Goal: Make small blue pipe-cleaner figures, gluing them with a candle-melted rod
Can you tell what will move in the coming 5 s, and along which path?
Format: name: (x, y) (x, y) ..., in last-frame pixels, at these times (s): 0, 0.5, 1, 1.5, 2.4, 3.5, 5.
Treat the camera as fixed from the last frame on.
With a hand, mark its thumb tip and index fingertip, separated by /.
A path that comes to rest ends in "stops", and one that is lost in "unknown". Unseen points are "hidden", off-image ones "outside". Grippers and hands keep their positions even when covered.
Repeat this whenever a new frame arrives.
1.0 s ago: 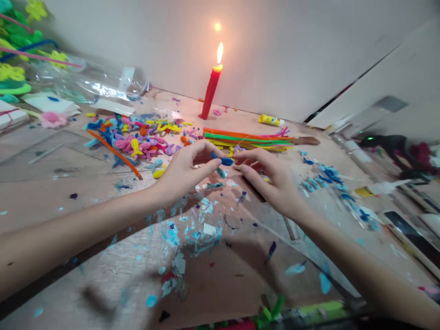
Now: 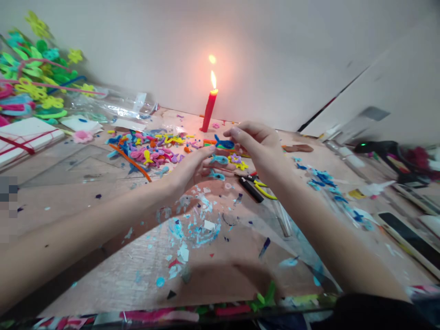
dark blue pipe-cleaner fish: (225, 144) (228, 163) (229, 159) (218, 180) (215, 184) (220, 168) (203, 201)
light blue pipe-cleaner fish: (219, 160) (224, 175) (225, 173) (214, 194) (213, 198) (218, 181) (189, 208)
light blue pipe-cleaner fish: (217, 175) (224, 191) (228, 191) (211, 212) hidden (218, 195) (173, 216)
left hand: (221, 146)/(233, 156) (220, 169)/(229, 174) (230, 188)/(232, 177) (210, 213)/(220, 215) (218, 181)/(213, 180) (214, 190)/(220, 181) (182, 211)/(184, 212)
right hand: (229, 130)/(224, 138) (232, 151)/(230, 158) (234, 147)/(234, 157) (220, 172)/(218, 176) (216, 177)/(212, 179) (222, 161)/(222, 164) (231, 186)/(232, 190)

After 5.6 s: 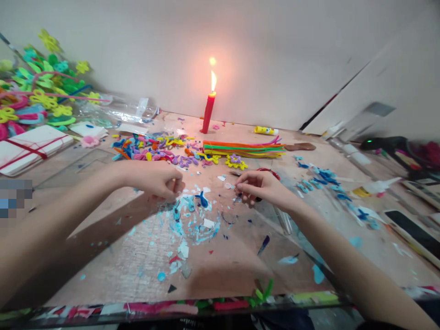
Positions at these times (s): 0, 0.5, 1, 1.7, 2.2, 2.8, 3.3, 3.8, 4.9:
dark blue pipe-cleaner fish: hidden hidden hidden hidden hidden (173, 130) (198, 148) stops
translucent glue rod: (283, 221) (283, 221) (283, 221) (283, 221) (283, 221) (283, 221) (283, 221) (283, 201) (329, 119)
orange pipe cleaner: (122, 153) (122, 153) (122, 153) (122, 153) (136, 163) (125, 150) stops
left hand: (175, 197)/(176, 198) (201, 192)/(212, 200) (160, 131)/(163, 131) unknown
right hand: (235, 187)/(237, 190) (245, 178)/(247, 183) (252, 172)/(256, 180) (254, 172)/(258, 182) (253, 174)/(255, 182) (255, 172)/(259, 181) (281, 179)/(286, 186) (281, 198)/(279, 198) (367, 109)/(327, 127)

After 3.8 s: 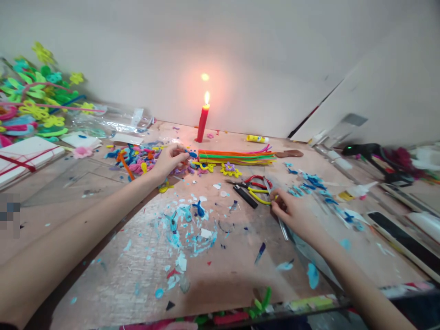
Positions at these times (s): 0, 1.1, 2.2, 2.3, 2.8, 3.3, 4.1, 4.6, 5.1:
dark blue pipe-cleaner fish: (192, 154) (193, 157) (193, 156) (193, 155) (193, 156) (193, 154) (206, 133) (213, 132) (214, 134)
translucent glue rod: (276, 210) (312, 143) (224, 101) (223, 101) (225, 103) (231, 103) (246, 138) (261, 141) (260, 147)
left hand: (192, 156)/(186, 153) (192, 158)/(188, 155) (195, 159)/(189, 156) (195, 158)/(189, 155) (194, 158)/(188, 155) (195, 156)/(189, 155) (202, 136)/(199, 136) (213, 133)/(205, 135) (214, 135)/(206, 137)
right hand: (275, 205)/(273, 205) (343, 125)/(312, 139) (221, 100)/(223, 100) (221, 99)/(224, 100) (222, 101)/(223, 102) (230, 103)/(230, 102) (253, 137)/(252, 140) (257, 141)/(258, 142) (253, 146)/(255, 146)

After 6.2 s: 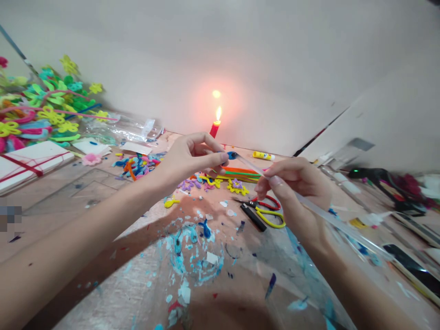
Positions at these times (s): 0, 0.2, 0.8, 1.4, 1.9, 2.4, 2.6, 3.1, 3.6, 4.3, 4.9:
dark blue pipe-cleaner fish: (230, 156) (230, 156) (229, 158) (227, 161) (226, 162) (225, 161) (226, 163) (224, 163) (222, 169) (221, 169) (224, 172)
translucent glue rod: (302, 200) (301, 200) (297, 205) (292, 211) (289, 213) (285, 218) (282, 218) (279, 220) (273, 222) (238, 175) (300, 189)
left hand: (232, 157)/(221, 158) (232, 156)/(221, 158) (231, 158)/(220, 160) (228, 161)/(219, 162) (227, 163)/(218, 164) (224, 162)/(220, 161) (224, 165)/(228, 160) (221, 165)/(225, 162) (219, 171)/(223, 170) (219, 172)/(220, 170) (222, 174)/(219, 173)
right hand: (267, 176)/(267, 177) (267, 176)/(266, 177) (263, 185)/(260, 182) (261, 188)/(255, 185) (259, 190)/(253, 187) (260, 187)/(250, 192) (257, 188)/(249, 192) (255, 190)/(247, 195) (249, 192)/(244, 196) (244, 190)/(244, 193) (279, 171)/(271, 168)

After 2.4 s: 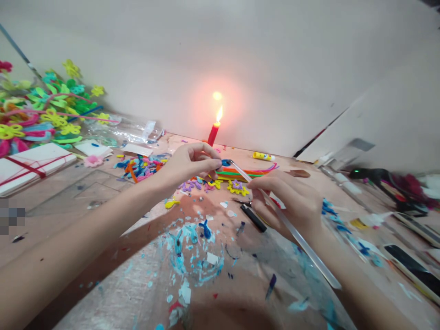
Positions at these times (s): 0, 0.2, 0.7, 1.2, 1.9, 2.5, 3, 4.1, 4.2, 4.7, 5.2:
dark blue pipe-cleaner fish: (225, 162) (225, 164) (224, 164) (222, 169) (221, 170) (224, 173) (226, 180) (240, 221) (240, 221) (243, 224) (249, 225)
translucent glue rod: (283, 217) (280, 218) (278, 220) (272, 222) (238, 176) (298, 189) (304, 239) (297, 253) stops
left hand: (224, 163)/(220, 162) (224, 166)/(227, 161) (221, 166)/(225, 163) (219, 172)/(223, 171) (219, 172)/(219, 171) (222, 175)/(219, 174) (224, 182)/(220, 180) (238, 223)/(235, 221) (238, 223)/(235, 221) (241, 226)/(235, 222) (224, 236)/(222, 233)
right hand: (259, 188)/(250, 192) (256, 189)/(248, 192) (255, 191)/(246, 195) (248, 193)/(243, 197) (244, 191)/(243, 193) (278, 171)/(270, 168) (298, 227)/(293, 216) (244, 229)/(239, 232) (243, 229)/(239, 226) (246, 230)/(244, 223) (257, 231)/(255, 226)

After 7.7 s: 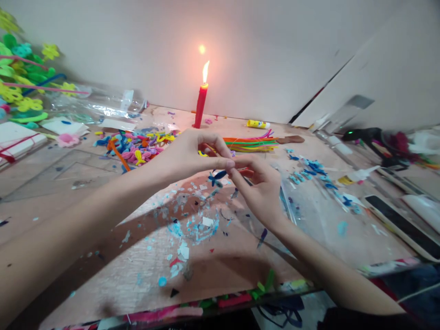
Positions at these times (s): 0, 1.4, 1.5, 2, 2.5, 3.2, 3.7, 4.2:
light blue pipe-cleaner fish: (217, 183) (219, 185) (218, 185) (218, 187) (220, 188) (221, 192) (213, 189) (217, 191)
left hand: (235, 163)/(227, 165) (244, 165)/(232, 165) (242, 165)/(231, 164) (239, 165)/(229, 164) (239, 164)/(229, 165) (241, 168)/(228, 167) (238, 167)/(226, 168) (236, 164)/(226, 166)

